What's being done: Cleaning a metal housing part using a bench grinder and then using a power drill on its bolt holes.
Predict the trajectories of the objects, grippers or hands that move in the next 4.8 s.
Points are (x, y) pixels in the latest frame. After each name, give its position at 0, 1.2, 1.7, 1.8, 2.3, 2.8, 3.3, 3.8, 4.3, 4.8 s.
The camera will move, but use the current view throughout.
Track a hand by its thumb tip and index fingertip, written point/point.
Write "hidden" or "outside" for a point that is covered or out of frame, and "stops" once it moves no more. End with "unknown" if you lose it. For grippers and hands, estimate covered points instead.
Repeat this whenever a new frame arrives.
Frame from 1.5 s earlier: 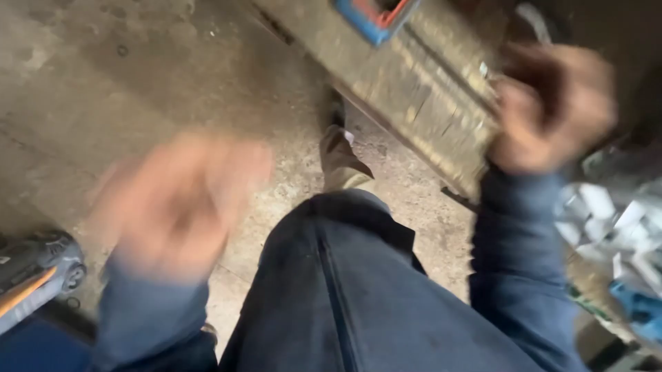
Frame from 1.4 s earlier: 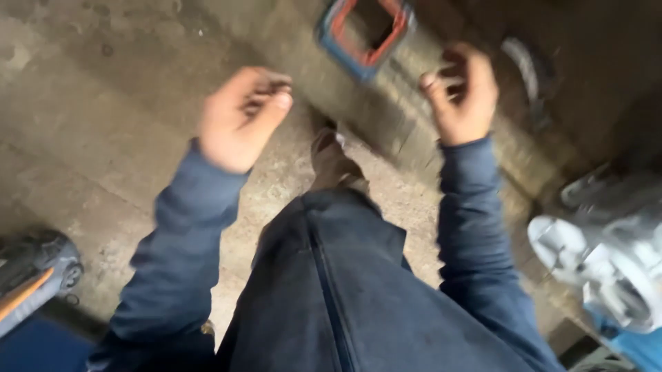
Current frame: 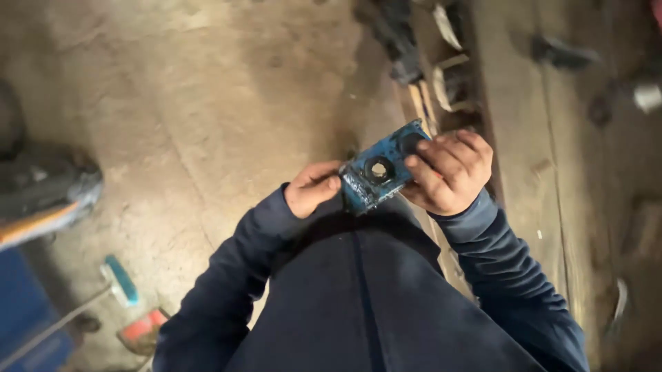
blue metal housing with orange gasket: (384, 167) outside outside outside outside outside hidden hidden hidden outside
left hand: (336, 184)/(361, 169) outside outside outside outside outside outside outside outside outside
right hand: (393, 174)/(409, 156) outside outside outside outside unknown

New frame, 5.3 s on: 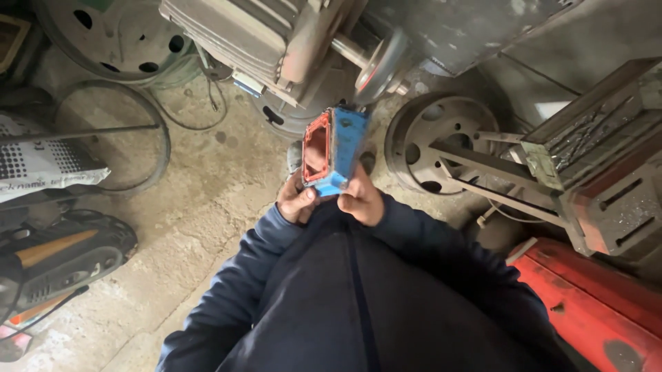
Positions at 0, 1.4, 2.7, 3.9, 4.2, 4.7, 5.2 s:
blue metal housing with orange gasket: (334, 150) (350, 132) (360, 134) (338, 116) (341, 110) (346, 121) (342, 111)
left hand: (313, 192)/(324, 162) (326, 180)/(330, 180) (335, 182)/(341, 179) (320, 170)/(326, 167) (327, 163)/(333, 163) (330, 176)/(335, 174) (330, 162)/(335, 157)
right hand: (347, 193)/(333, 150) (362, 157)/(328, 150) (358, 154)/(337, 158) (307, 156)/(315, 128) (311, 149)/(320, 122) (315, 162)/(326, 145) (314, 143)/(326, 125)

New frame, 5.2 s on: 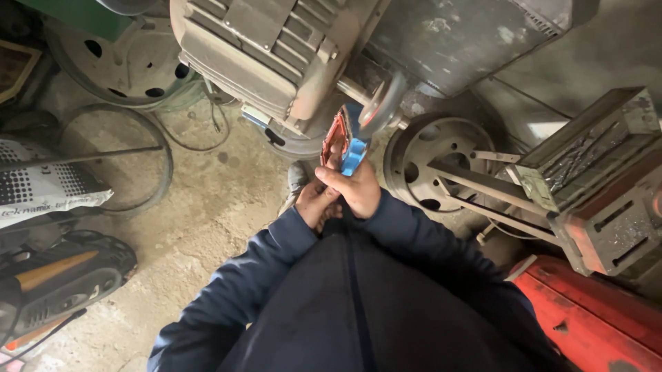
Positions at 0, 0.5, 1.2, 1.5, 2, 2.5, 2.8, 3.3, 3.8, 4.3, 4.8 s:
blue metal housing with orange gasket: (345, 141) (349, 146) (376, 171) (366, 189) (334, 206) (348, 194) (351, 178) (368, 169) (372, 174) (368, 177) (374, 163)
left hand: (334, 187)/(339, 182) (338, 195)/(340, 188) (325, 200)/(331, 183) (306, 162)/(331, 164) (292, 188)/(316, 179) (306, 204)/(321, 179) (307, 202)/(326, 178) (330, 178)/(353, 155) (331, 188)/(353, 166) (327, 189)/(350, 166) (340, 169)/(359, 145)
right hand: (321, 173)/(332, 156) (323, 182)/(334, 169) (378, 187)/(379, 170) (417, 187)/(375, 189) (394, 187)/(360, 191) (381, 157)/(364, 167) (383, 143)/(365, 154) (393, 135)/(374, 140) (394, 137)/(376, 145) (391, 141)/(372, 148) (399, 132)/(380, 137)

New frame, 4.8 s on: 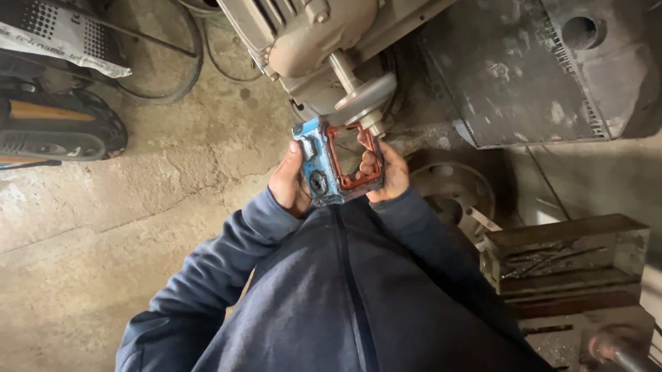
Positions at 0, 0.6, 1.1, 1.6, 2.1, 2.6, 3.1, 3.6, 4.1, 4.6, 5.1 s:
blue metal housing with orange gasket: (337, 158) (326, 165) (339, 161) (334, 164) (339, 157) (345, 153) (350, 149) (344, 156) (333, 164) (321, 162) (305, 151)
left hand: (293, 143)/(327, 133) (279, 154)/(314, 141) (298, 145)/(329, 135) (287, 149)/(322, 137) (297, 138)/(327, 128) (307, 132)/(333, 124) (314, 122)/(343, 122) (306, 127)/(336, 128) (285, 135)/(318, 136) (265, 145)/(307, 138) (246, 142)/(287, 138)
right hand: (380, 144)/(361, 139) (370, 146)/(349, 142) (379, 144)/(360, 139) (375, 144)/(355, 140) (379, 145)/(363, 140) (385, 149)/(371, 142) (386, 147)/(371, 142) (382, 153)/(369, 147) (385, 164)/(368, 153) (375, 150)/(358, 161) (359, 135)/(335, 136)

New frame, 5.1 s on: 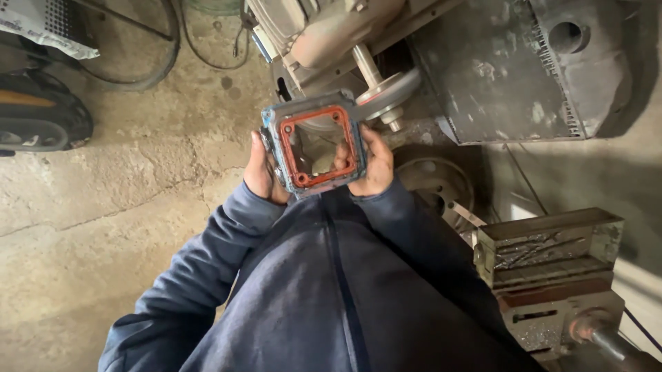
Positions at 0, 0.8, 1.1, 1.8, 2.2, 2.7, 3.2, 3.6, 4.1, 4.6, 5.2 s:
blue metal housing with orange gasket: (313, 145) (307, 165) (310, 166) (331, 153) (341, 151) (345, 149) (324, 148) (334, 142) (322, 137) (336, 143) (316, 156)
left hand: (251, 134)/(296, 130) (246, 174)/(283, 148) (287, 197)/(299, 172) (325, 172)/(315, 162) (342, 163)/(323, 157) (347, 157)/(328, 152) (321, 167)/(315, 150) (335, 151)/(324, 140) (319, 148)/(316, 131) (337, 150)/(328, 139) (310, 175)/(307, 162)
right hand: (369, 129)/(345, 130) (363, 159)/(336, 150) (348, 158)/(338, 132) (343, 141)/(342, 120) (364, 132)/(344, 117) (364, 128)/(345, 116) (336, 139)/(333, 123) (339, 133)/(335, 118) (338, 129)/(334, 120) (341, 133)/(337, 119) (341, 144)/(332, 140)

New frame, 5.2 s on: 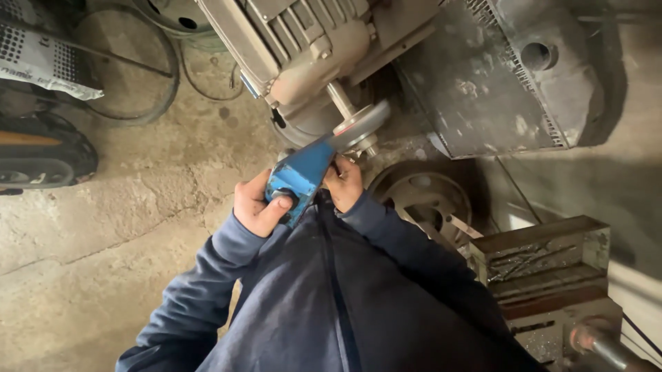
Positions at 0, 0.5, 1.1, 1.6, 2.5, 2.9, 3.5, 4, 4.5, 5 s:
blue metal housing with orange gasket: (300, 179) (301, 173) (312, 165) (311, 160) (323, 176) (332, 166) (335, 166) (312, 184) (314, 182) (325, 179)
left hand: (291, 198)/(290, 186) (293, 189)/(287, 181) (310, 172)/(304, 162) (307, 159)/(306, 150) (320, 190)/(300, 183) (328, 178)/(311, 169) (329, 181)/(310, 172) (302, 220)/(276, 204) (307, 213)/(282, 199) (324, 196)/(298, 192)
right hand: (324, 166)/(317, 163) (323, 159)/(314, 156) (332, 153)/(326, 152) (333, 148)/(326, 144) (331, 161)/(325, 142) (359, 143)/(335, 136) (360, 142)/(339, 134) (341, 157)/(320, 151) (332, 163)/(319, 147) (332, 171)/(327, 146)

